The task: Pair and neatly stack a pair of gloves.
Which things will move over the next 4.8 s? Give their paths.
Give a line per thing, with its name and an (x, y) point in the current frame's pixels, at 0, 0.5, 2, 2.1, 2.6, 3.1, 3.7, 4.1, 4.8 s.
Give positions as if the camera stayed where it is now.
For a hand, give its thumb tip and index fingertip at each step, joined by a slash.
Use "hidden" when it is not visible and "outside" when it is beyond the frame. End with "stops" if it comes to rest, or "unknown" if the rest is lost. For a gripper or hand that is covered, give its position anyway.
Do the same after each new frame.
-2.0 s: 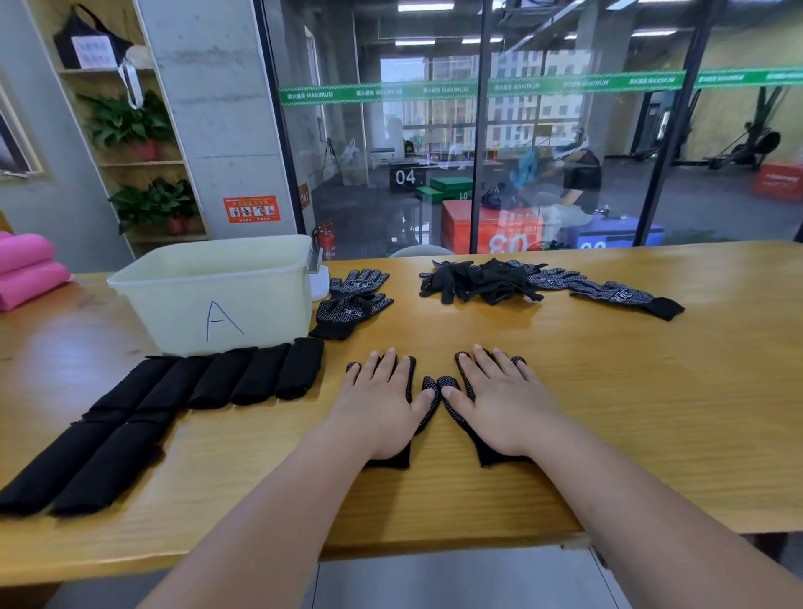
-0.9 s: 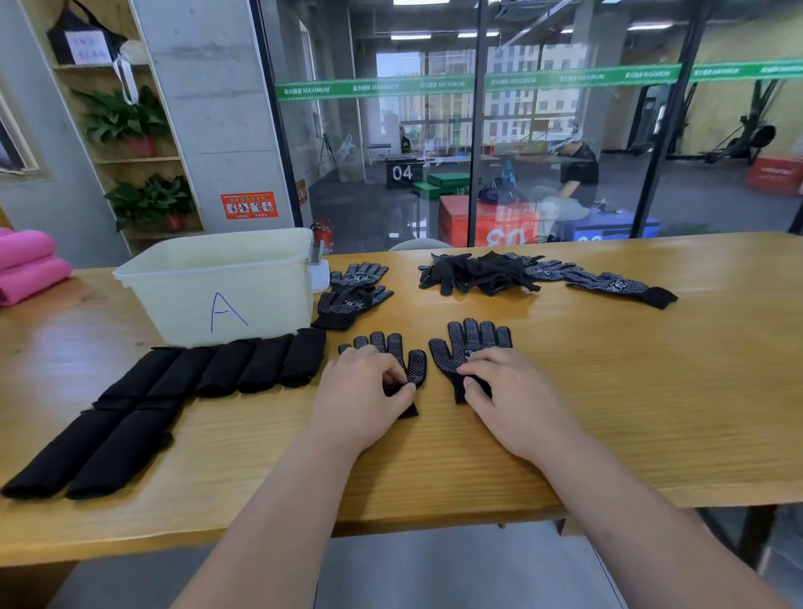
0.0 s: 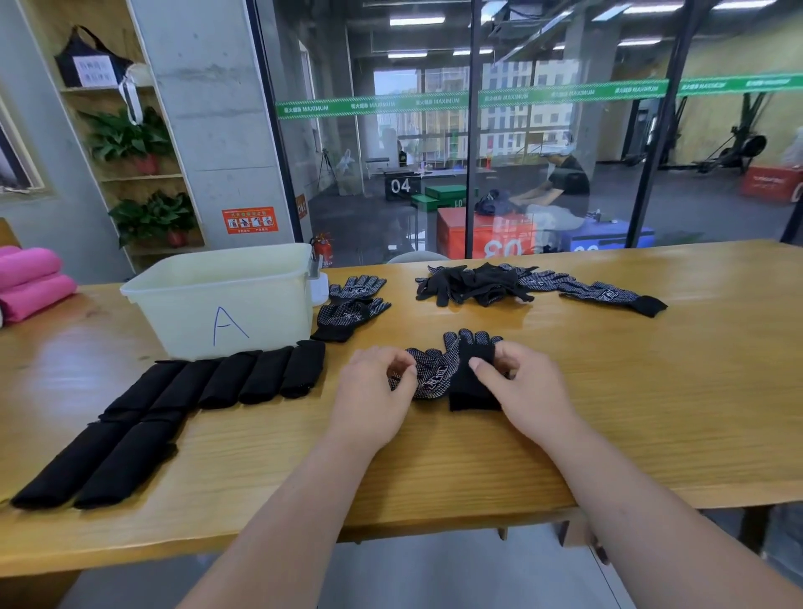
black dotted knit glove: (449, 374) (468, 333) (459, 365) (461, 358) (465, 369) (464, 371) (457, 376) (462, 383) (439, 382)
left hand: (412, 366)/(418, 365) (446, 388)/(425, 354) (456, 400)/(426, 365) (457, 400)/(425, 362) (464, 408)/(423, 365) (469, 411)/(423, 364) (458, 403)/(427, 362) (459, 403)/(425, 359) (394, 355)/(394, 340)
right hand: (474, 360)/(479, 368) (493, 301)/(484, 284) (476, 354)/(468, 344) (472, 372)/(463, 361) (478, 405)/(475, 400) (478, 407)/(474, 400) (466, 382)/(459, 360) (432, 368)/(442, 345) (400, 367)/(413, 337)

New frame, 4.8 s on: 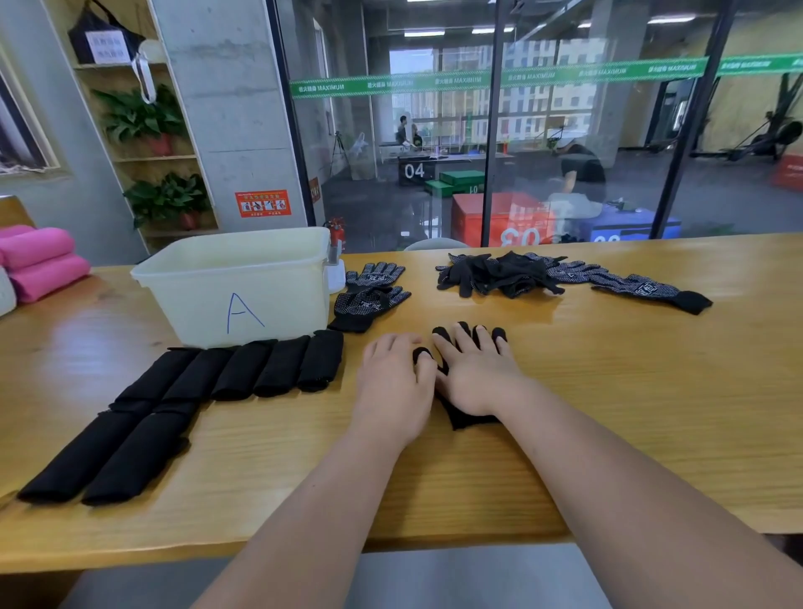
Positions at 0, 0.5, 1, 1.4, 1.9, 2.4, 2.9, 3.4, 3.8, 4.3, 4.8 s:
black dotted knit glove: (464, 379) (474, 382) (478, 377) (479, 377) (480, 373) (480, 373) (481, 381) (479, 379) (482, 376) (479, 371) (481, 387)
left hand: (419, 351)/(419, 334) (450, 377)/(442, 353) (479, 419)/(475, 413) (477, 421)/(467, 412) (462, 411)/(455, 404) (459, 410)/(462, 395) (459, 397)/(454, 384) (457, 399)/(461, 396) (475, 407)/(467, 381) (459, 391)/(460, 369) (453, 381)/(455, 361)
right hand: (425, 362)/(437, 330) (494, 383)/(482, 358) (493, 425)/(495, 406) (492, 424)/(492, 408) (490, 418)/(495, 405) (496, 406)/(497, 394) (505, 398)/(500, 385) (501, 396)/(502, 391) (506, 388)/(500, 385) (503, 394)/(494, 369) (509, 382)/(507, 372)

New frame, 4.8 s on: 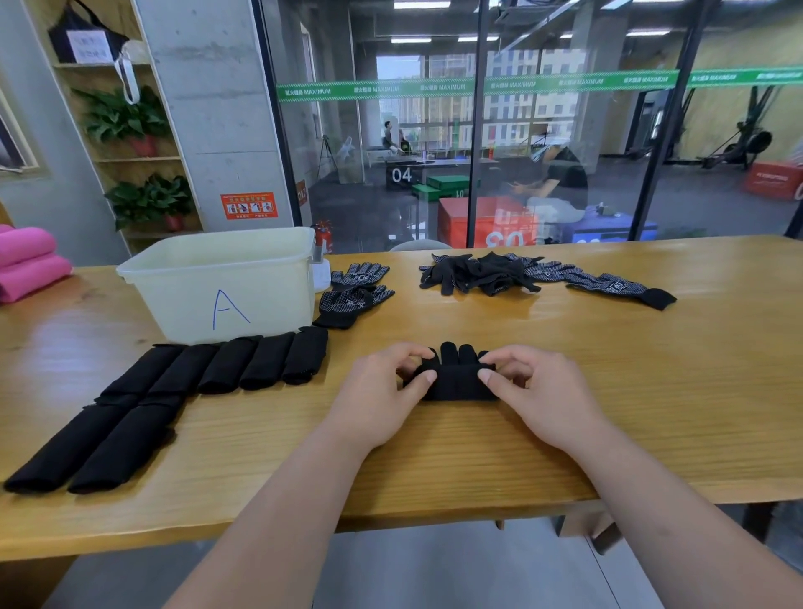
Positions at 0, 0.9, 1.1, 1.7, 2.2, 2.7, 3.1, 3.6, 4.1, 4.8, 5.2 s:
black dotted knit glove: (457, 377) (453, 374) (452, 370) (453, 378) (460, 374) (452, 376) (448, 395) (447, 394) (436, 398) (269, 431) (213, 428)
black dotted knit glove: (457, 382) (453, 379) (452, 375) (453, 378) (460, 374) (452, 376) (448, 395) (447, 394) (436, 398) (269, 431) (213, 428)
left hand: (431, 372)/(433, 353) (439, 390)/(435, 365) (432, 383)/(434, 361) (422, 362)/(422, 342) (445, 382)/(444, 356) (443, 384)/(439, 346) (438, 379)/(432, 340) (415, 368)/(417, 346) (385, 398)/(380, 378) (191, 434)/(188, 397) (126, 436)/(127, 399)
right hand: (483, 371)/(481, 362) (473, 395)/(466, 363) (482, 388)/(468, 352) (491, 368)/(489, 350) (497, 365)/(481, 342) (477, 377)/(458, 353) (454, 396)/(444, 351) (466, 389)/(448, 356) (448, 408)/(432, 374) (254, 450)/(252, 403) (184, 449)/(194, 400)

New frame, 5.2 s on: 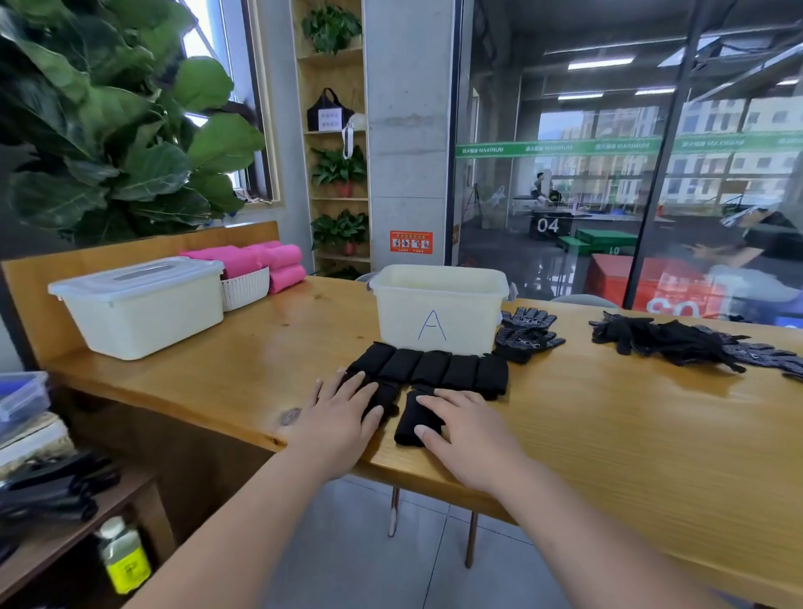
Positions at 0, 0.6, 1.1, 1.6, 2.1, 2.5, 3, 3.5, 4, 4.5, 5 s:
black dotted knit glove: (418, 416) (394, 413) stops
black dotted knit glove: (418, 416) (394, 413) stops
black dotted glove with white logo: (526, 342) (526, 342) (526, 342) (526, 342) (526, 342) (530, 343) (591, 376) (613, 396) (612, 407) (619, 408) (621, 401)
left hand: (378, 402)/(373, 377) (374, 401)/(375, 375) (429, 393)/(420, 365) (570, 403)/(549, 377) (596, 384)/(568, 364) (582, 374)/(556, 354) (583, 376)/(593, 363) (619, 401)/(603, 362) (600, 383)/(603, 363) (601, 385)/(585, 357) (587, 379)/(578, 351)
right hand: (418, 421)/(421, 389) (392, 414)/(400, 380) (441, 397)/(447, 368) (601, 410)/(604, 383) (632, 392)/(634, 372) (616, 368)/(620, 356) (622, 381)/(609, 365) (615, 383)/(602, 363) (619, 393)/(604, 373) (618, 380)/(605, 367) (619, 373)/(610, 363)

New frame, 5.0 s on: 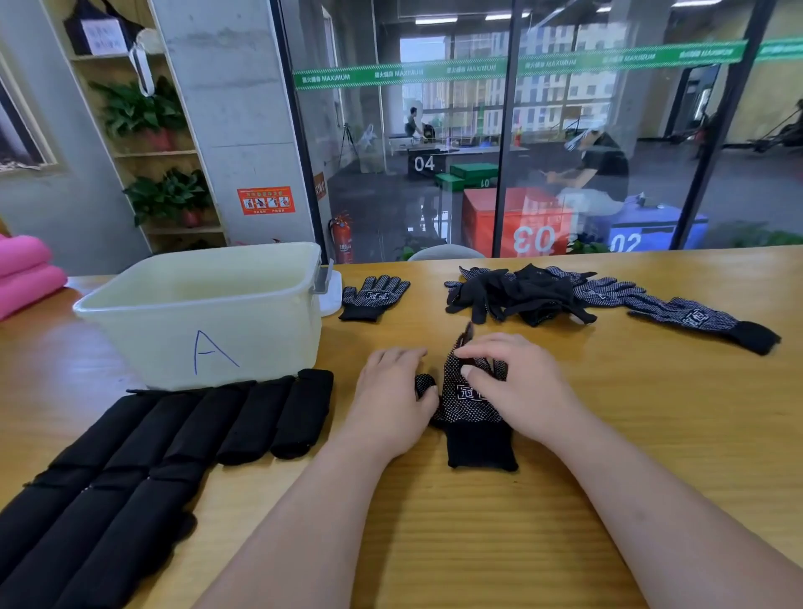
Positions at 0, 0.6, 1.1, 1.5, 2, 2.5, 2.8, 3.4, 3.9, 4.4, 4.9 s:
black dotted glove with white logo: (474, 402) (470, 405) (473, 389) (473, 367) (472, 368) (473, 370) (473, 392) (473, 392) (469, 369) (488, 405) (527, 436)
black dotted glove with white logo: hidden hidden (541, 294) (541, 294) (538, 314) (515, 333) (471, 366) (440, 352) (382, 346) (409, 397) (420, 423)
crumpled black dotted glove: hidden hidden hidden hidden (555, 311) (549, 320) (542, 334) (530, 334) (545, 337) stops
left hand: (433, 380)/(422, 340) (454, 380)/(442, 343) (485, 387)/(470, 359) (491, 394)/(479, 353) (493, 397)/(477, 356) (472, 384)/(467, 356) (474, 371)/(458, 333) (385, 332)/(400, 328) (403, 365)/(417, 361) (415, 395)/(424, 369) (439, 415)/(428, 381)
right hand: (467, 367)/(456, 354) (469, 383)/(467, 352) (488, 377)/(484, 349) (527, 340)/(534, 312) (554, 354)/(554, 352) (547, 347)/(524, 319) (500, 358)/(464, 335) (521, 348)/(532, 314) (468, 390)/(465, 348) (478, 401)/(478, 402) (527, 430)/(521, 410)

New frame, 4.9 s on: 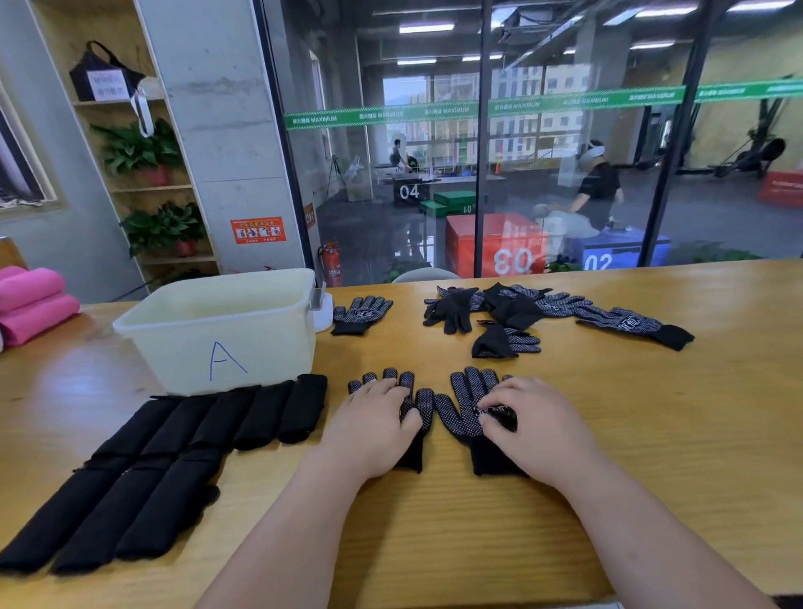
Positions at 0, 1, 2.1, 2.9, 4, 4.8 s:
black dotted glove with white logo: (483, 418) (485, 416) (482, 437) (477, 422) (442, 430) (442, 430)
black dotted glove with white logo: (399, 414) (391, 416) (393, 448) (398, 434) (452, 432) (454, 364)
left hand: (413, 405)/(405, 380) (431, 398)/(402, 368) (394, 435)/(403, 419) (405, 412)/(404, 416) (433, 457)/(423, 393) (425, 459)/(396, 384)
right hand: (482, 412)/(479, 399) (450, 391)/(468, 363) (488, 437)/(473, 436) (476, 433)/(466, 413) (498, 420)/(500, 415) (468, 311)/(458, 288)

